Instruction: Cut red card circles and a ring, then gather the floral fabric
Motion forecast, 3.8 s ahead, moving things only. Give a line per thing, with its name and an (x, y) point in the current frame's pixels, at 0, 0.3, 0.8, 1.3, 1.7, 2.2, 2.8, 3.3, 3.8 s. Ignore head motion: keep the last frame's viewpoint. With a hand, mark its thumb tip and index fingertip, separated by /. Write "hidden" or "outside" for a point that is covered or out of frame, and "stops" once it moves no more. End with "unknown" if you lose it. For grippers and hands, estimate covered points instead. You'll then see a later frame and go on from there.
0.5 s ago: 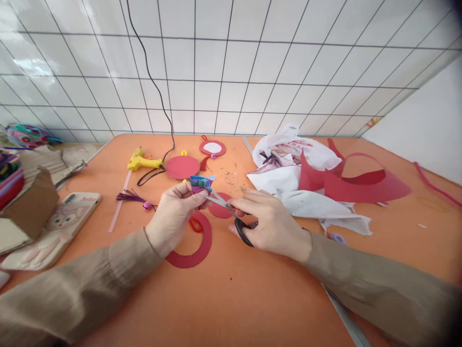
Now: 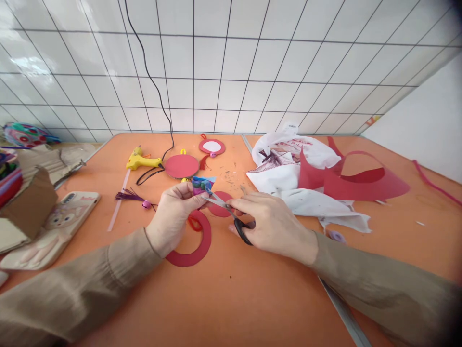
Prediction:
black-handled scissors: (235, 212) (235, 214) (237, 218) (238, 217) (239, 218) (239, 218) (238, 217) (237, 254) (176, 310)
blue, green and purple floral fabric: (202, 186) (205, 188) (209, 192) (207, 191) (207, 190) (206, 191) (207, 190) (153, 130) (128, 107)
left hand: (212, 194)/(210, 190) (215, 198)/(214, 192) (219, 200)/(218, 196) (217, 200)/(217, 195) (216, 198)/(214, 198) (217, 199)/(214, 198) (217, 198)/(212, 199) (167, 138)/(163, 138) (148, 119)/(141, 121)
right hand: (238, 219)/(233, 213) (240, 220)/(236, 215) (235, 229)/(243, 222) (231, 231)/(255, 225) (230, 234)/(254, 226) (233, 238)/(233, 229) (230, 241)/(231, 228) (250, 283)/(239, 248) (202, 309)/(197, 302)

